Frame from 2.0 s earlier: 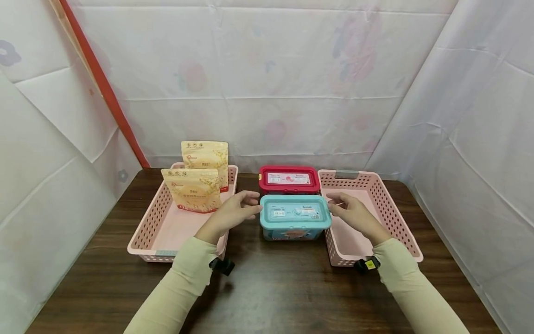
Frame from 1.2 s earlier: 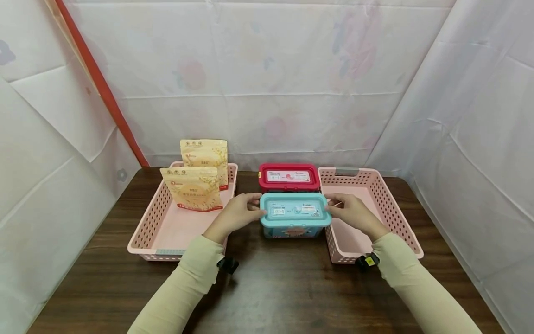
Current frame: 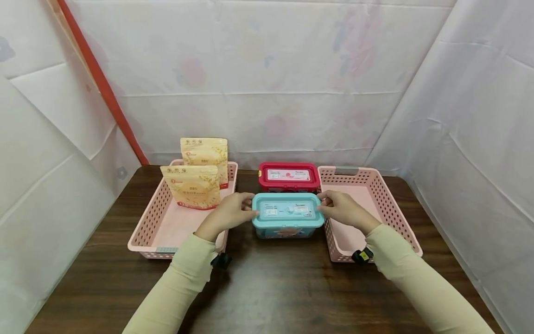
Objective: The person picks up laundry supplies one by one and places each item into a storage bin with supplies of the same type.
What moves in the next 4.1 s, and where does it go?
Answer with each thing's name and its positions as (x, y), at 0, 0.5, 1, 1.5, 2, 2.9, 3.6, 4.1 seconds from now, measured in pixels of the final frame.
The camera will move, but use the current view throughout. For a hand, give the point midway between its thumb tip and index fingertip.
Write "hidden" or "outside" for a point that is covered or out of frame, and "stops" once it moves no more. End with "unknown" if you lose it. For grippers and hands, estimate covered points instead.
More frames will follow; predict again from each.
light blue laundry pod box: (287, 213) (281, 215) (281, 215) (281, 215) (281, 215) (280, 215) (282, 203) (288, 198)
left hand: (250, 205) (245, 206) (242, 206) (243, 207) (244, 207) (243, 205) (241, 193) (244, 188)
right hand: (311, 203) (305, 205) (305, 204) (304, 204) (304, 204) (304, 203) (308, 196) (316, 187)

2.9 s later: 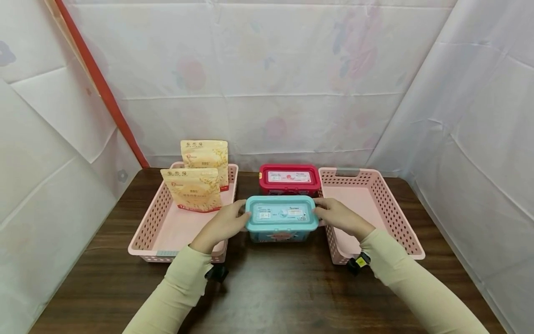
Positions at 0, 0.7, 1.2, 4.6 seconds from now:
light blue laundry pod box: (281, 217) (282, 205) (289, 200) (367, 182)
left hand: (244, 207) (242, 195) (245, 190) (328, 174)
right hand: (305, 205) (309, 198) (317, 189) (395, 178)

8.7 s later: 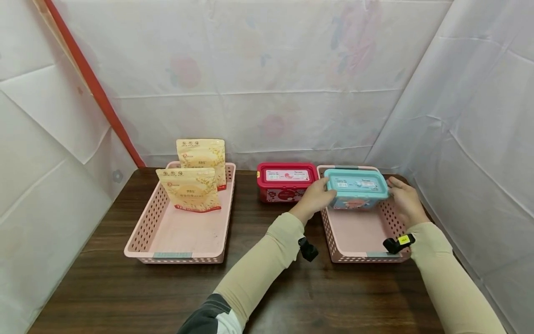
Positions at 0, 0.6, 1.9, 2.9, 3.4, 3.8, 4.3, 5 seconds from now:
left hand: (326, 183) (325, 179) (294, 162) (259, 158) (253, 160) (251, 162) (253, 168) (253, 168)
right hand: (386, 182) (392, 176) (349, 168) (317, 166) (312, 164) (308, 165) (305, 168) (304, 168)

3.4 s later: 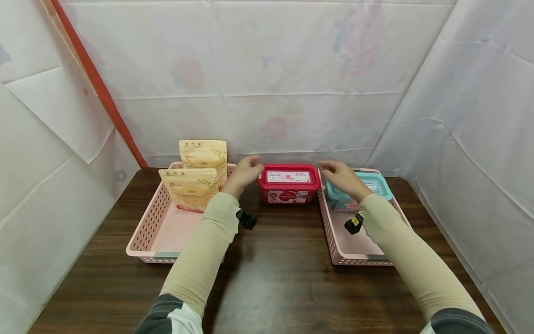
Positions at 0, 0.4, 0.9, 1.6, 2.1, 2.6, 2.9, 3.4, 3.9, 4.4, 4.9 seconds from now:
red laundry pod box: (289, 183) (289, 183) (289, 183) (289, 183) (287, 185) (284, 193) (281, 199) (280, 204) (280, 210) stops
left hand: (255, 161) (253, 163) (254, 169) (255, 169) (253, 178) (249, 184) (245, 188) (244, 193) (243, 199) (242, 203) (242, 205)
right hand: (314, 166) (310, 167) (307, 169) (306, 170) (305, 174) (303, 183) (302, 189) (302, 195) (302, 200) stops

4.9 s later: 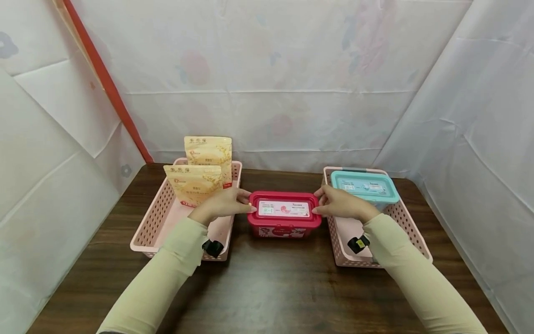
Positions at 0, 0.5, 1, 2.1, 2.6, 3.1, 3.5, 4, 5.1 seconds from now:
red laundry pod box: (284, 212) (284, 212) (284, 213) (285, 209) (287, 199) (287, 196) (291, 194) (301, 192) (348, 193)
left hand: (246, 203) (245, 207) (248, 207) (248, 201) (248, 191) (245, 186) (248, 184) (256, 182) (303, 182)
right hand: (307, 204) (306, 207) (306, 207) (307, 201) (313, 192) (315, 188) (320, 186) (329, 185) (380, 189)

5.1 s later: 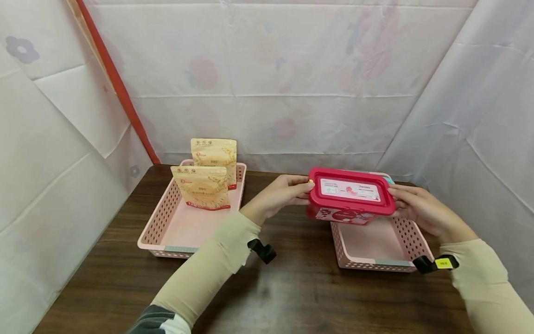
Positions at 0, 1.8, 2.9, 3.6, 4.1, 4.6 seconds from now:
red laundry pod box: (350, 195) (388, 215) (384, 222) (383, 224) stops
left hand: (306, 183) (345, 205) (345, 215) (343, 216) stops
right hand: (382, 190) (414, 210) (411, 217) stops

